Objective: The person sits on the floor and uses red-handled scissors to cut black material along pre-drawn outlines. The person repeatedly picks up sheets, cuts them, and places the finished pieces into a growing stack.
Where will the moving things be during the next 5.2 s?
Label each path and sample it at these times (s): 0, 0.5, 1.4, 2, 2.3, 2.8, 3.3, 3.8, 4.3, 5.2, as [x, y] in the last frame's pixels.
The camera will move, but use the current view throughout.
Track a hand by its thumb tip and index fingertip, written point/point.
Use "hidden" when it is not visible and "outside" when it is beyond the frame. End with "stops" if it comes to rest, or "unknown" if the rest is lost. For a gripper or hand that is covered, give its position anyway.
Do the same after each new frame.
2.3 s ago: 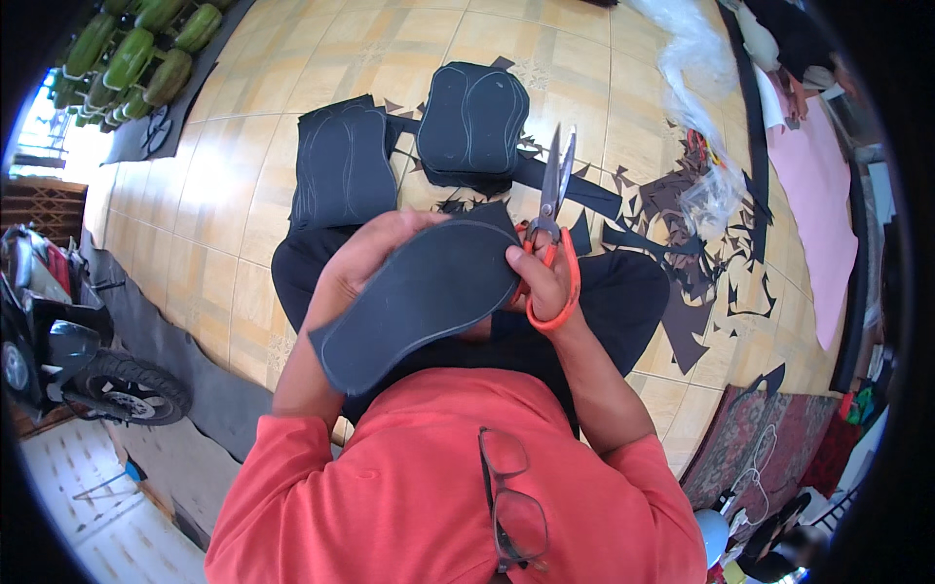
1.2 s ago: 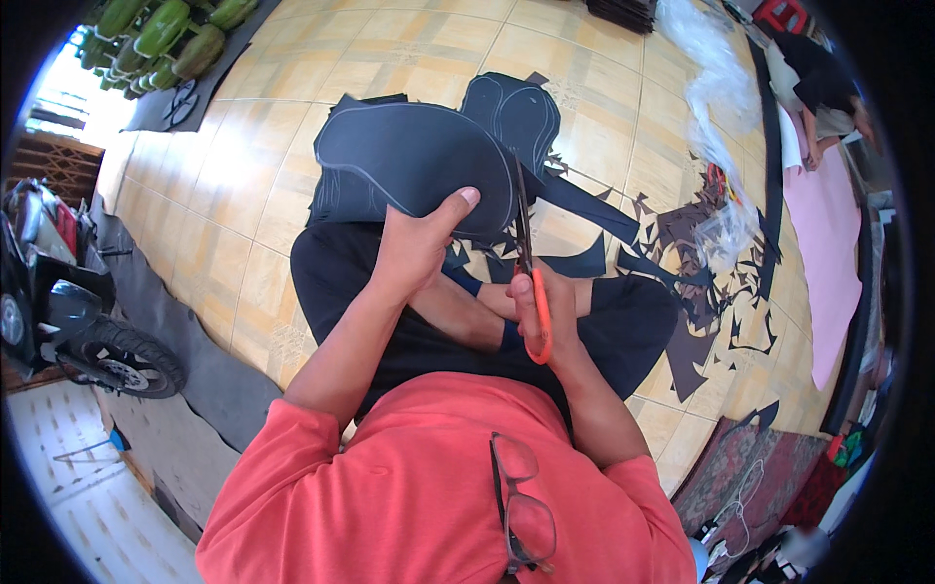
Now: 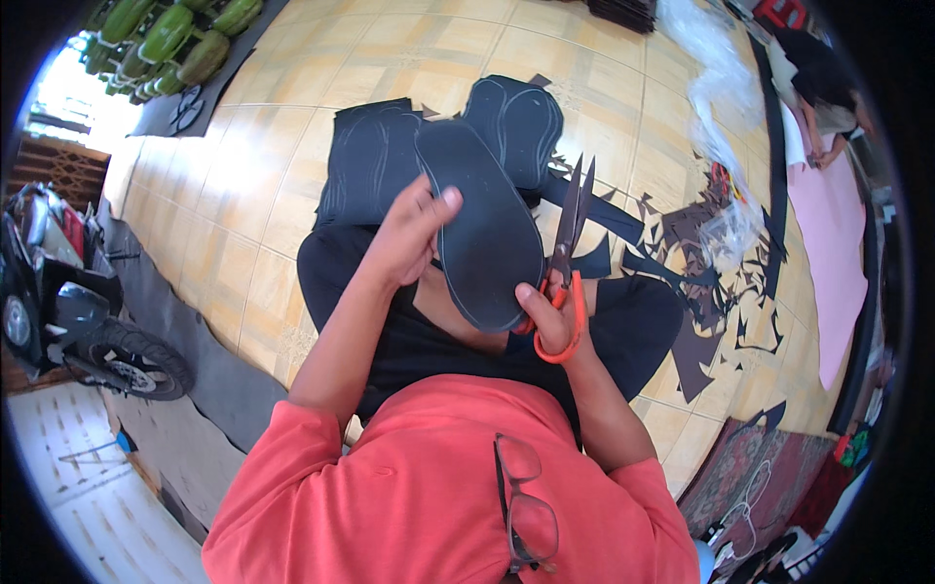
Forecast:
red-handled scissors: [561, 263] [530, 256] [537, 257] [572, 264] [564, 253] [562, 254] [560, 253] [560, 258] [533, 245] [546, 243]
black single insole piece: [482, 226] [488, 269] [487, 274] [541, 155] [550, 85] [569, 108] [549, 114] stops
black sheet with two sole outlines: [368, 164] [368, 164] [368, 164] [368, 164] [368, 164] [368, 164] [377, 158] [386, 156] [385, 128] [417, 147]
left hand: [463, 196]/[471, 179] [476, 183]/[484, 177] [494, 212]/[496, 212] [467, 133]/[462, 118] [505, 156]/[498, 142] [520, 176]/[503, 149] [388, 197]/[366, 182] [362, 169]/[349, 159] [409, 197]/[400, 167] [407, 206]/[401, 175]
right hand: [523, 287]/[518, 278] [512, 271]/[521, 264] [536, 267]/[528, 289] [574, 267]/[548, 295] [564, 259]/[544, 287] [558, 260]/[540, 284] [556, 259]/[542, 283] [544, 262]/[537, 285] [518, 259]/[524, 268] [542, 252]/[529, 267]

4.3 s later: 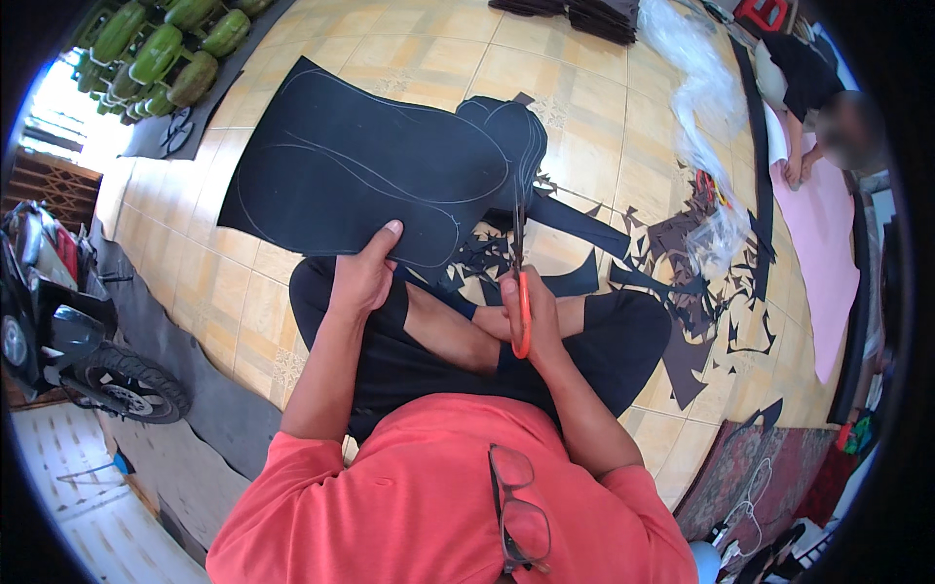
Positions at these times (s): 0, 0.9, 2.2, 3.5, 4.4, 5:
red-handled scissors: [519, 266] [530, 265] [550, 275] [538, 263] [536, 259] [534, 269]
black sheet with two sole outlines: [365, 172] [396, 186] [438, 293] [411, 193] [408, 197] [405, 187]
left hand: [395, 224]/[385, 195] [393, 234]/[387, 202] [381, 305]/[395, 274] [440, 246]/[426, 208] [432, 256]/[424, 219] [403, 241]/[399, 206]
right hand: [504, 281]/[511, 288] [527, 274]/[515, 288] [541, 291]/[555, 302] [523, 277]/[524, 278] [521, 274]/[515, 280] [525, 282]/[521, 297]

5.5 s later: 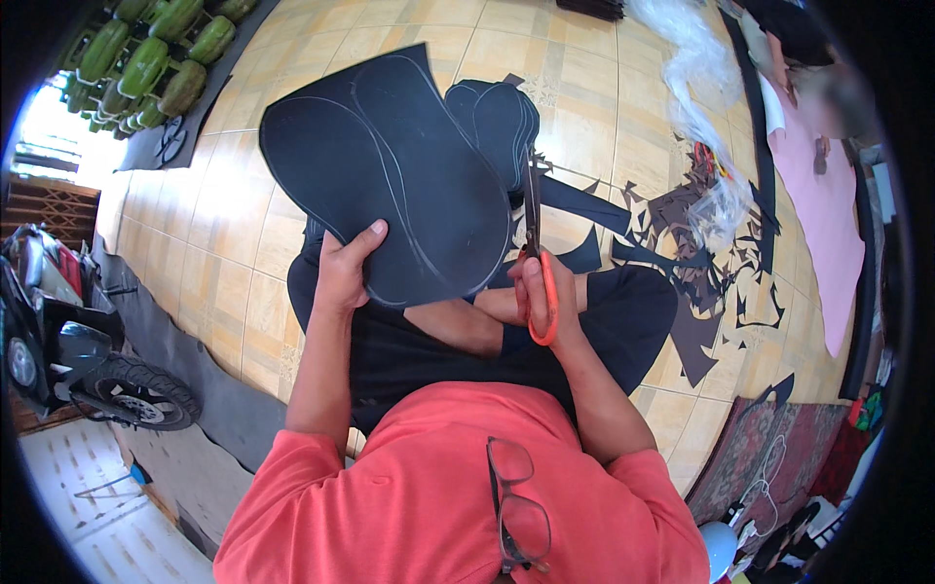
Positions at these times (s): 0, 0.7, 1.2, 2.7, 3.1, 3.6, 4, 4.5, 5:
red-handled scissors: [533, 245] [538, 240] [537, 242] [573, 241] [565, 236] [560, 237] [556, 243] [532, 217] [525, 227]
black sheet with two sole outlines: [392, 178] [454, 244] [426, 250] [518, 119] stops
black sheet with two sole outlines: [347, 172] [347, 172] [347, 172] [347, 172] [385, 167] [411, 138] [349, 88] [315, 179] [364, 195]
left hand: [384, 226]/[378, 196] [414, 278]/[414, 243] [394, 280]/[398, 247] [397, 173]/[376, 162] [371, 219]/[341, 207] [349, 168]/[342, 162] [342, 190]/[326, 165] [360, 207]/[338, 177] [373, 220]/[348, 187]
right hand: [522, 263]/[517, 273] [519, 249]/[520, 253] [532, 254]/[527, 276] [569, 241]/[551, 268] [556, 241]/[545, 264] [550, 239]/[541, 263] [543, 248]/[538, 271] [515, 234]/[520, 244] [506, 244]/[513, 238]

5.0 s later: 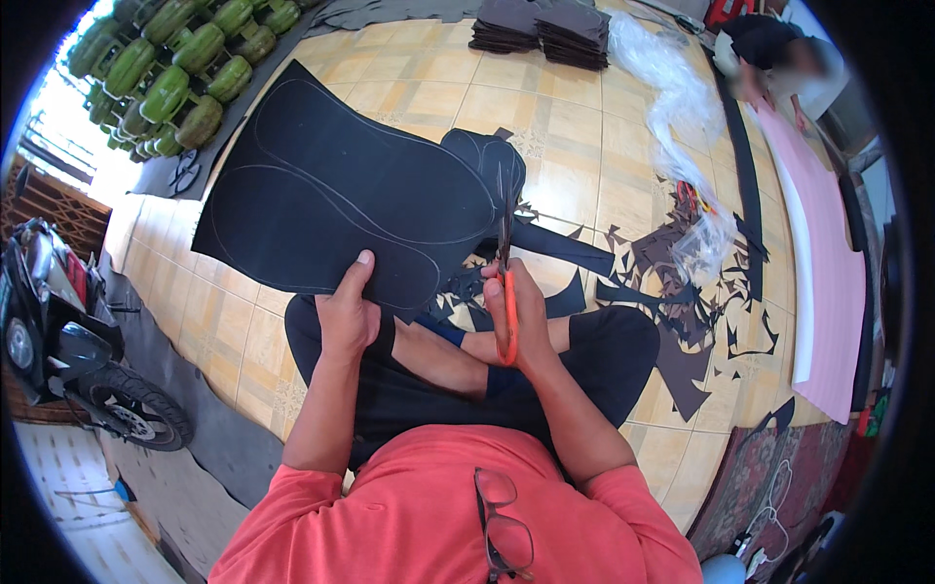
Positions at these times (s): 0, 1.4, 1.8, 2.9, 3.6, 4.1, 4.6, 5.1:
red-handled scissors: [504, 266] [516, 249] [518, 260] [549, 271] [524, 228] [509, 249] [510, 261] [510, 267]
black sheet with two sole outlines: [343, 197] [409, 263] [400, 271] [429, 317] [329, 159] [334, 174] [337, 184] [362, 198]
left hand: [367, 255]/[347, 225] [378, 315]/[384, 279] [365, 319]/[376, 285] [388, 338]/[402, 311] [396, 235]/[378, 204] unknown
right hand: [485, 281]/[494, 277] [498, 261]/[504, 262] [503, 275]/[516, 288] [540, 293]/[526, 295] [500, 242]/[501, 252] [488, 265]/[503, 263] [497, 273]/[510, 295] [498, 279]/[503, 300]

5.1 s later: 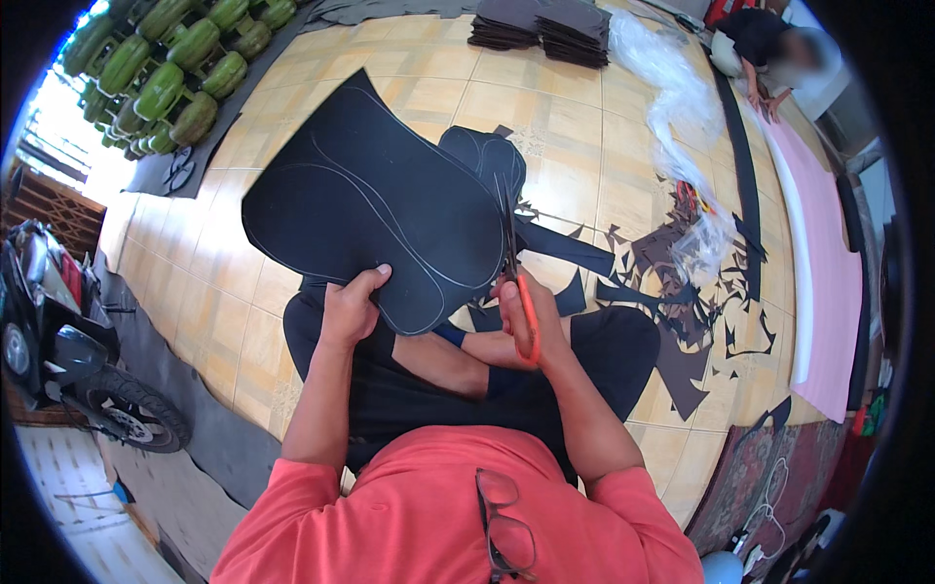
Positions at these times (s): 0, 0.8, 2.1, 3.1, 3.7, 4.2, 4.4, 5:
red-handled scissors: [514, 269] [529, 267] [549, 263] [547, 263] [524, 260] [523, 275] [526, 274] [513, 282]
black sheet with two sole outlines: [374, 204] [458, 290] [509, 154] [505, 180] stops
black sheet with two sole outlines: [352, 214] [352, 214] [352, 214] [359, 215] [322, 188] [431, 216] [440, 215] [403, 218]
left hand: [383, 269]/[379, 237] [405, 309]/[405, 282] [435, 219]/[422, 205] [348, 253]/[315, 240] [358, 244]/[347, 213] [422, 279]/[412, 246] [427, 281]/[416, 249] [392, 272]/[385, 245]
right hand: [503, 281]/[507, 302] [511, 278]/[521, 275] [549, 267]/[535, 296] [539, 267]/[532, 293] [510, 269]/[512, 289] [505, 289]/[511, 284] [508, 287]/[511, 288] [511, 294]/[505, 315]

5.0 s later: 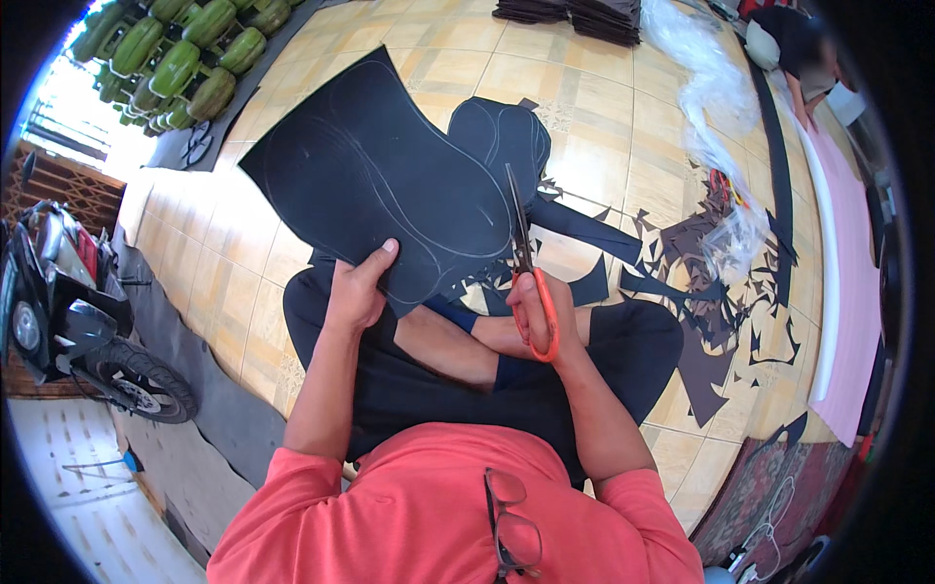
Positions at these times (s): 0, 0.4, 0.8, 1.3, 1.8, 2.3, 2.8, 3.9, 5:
red-handled scissors: [526, 263] [538, 253] [546, 261] [534, 262] [531, 278] [561, 256] [528, 262] [526, 270] [536, 263]
black sheet with two sole outlines: [377, 182] [440, 262] [447, 280] [424, 283] [393, 282] [423, 242] [390, 196] [386, 187] [449, 275]
left hand: [392, 247]/[388, 219] [398, 306]/[405, 270] [399, 319]/[409, 286] [374, 321]/[389, 288] [333, 312]/[354, 280] [410, 278]/[426, 260] [425, 247]/[417, 232] [400, 242]/[391, 211] [412, 311]/[422, 278]
right hand: [522, 276]/[516, 299] [523, 268]/[525, 267] [530, 271]/[533, 271] [528, 276]/[522, 280] [531, 291]/[531, 310] [523, 286]/[517, 274] [516, 273]/[518, 271] [522, 280]/[517, 295] [521, 271]/[524, 275]

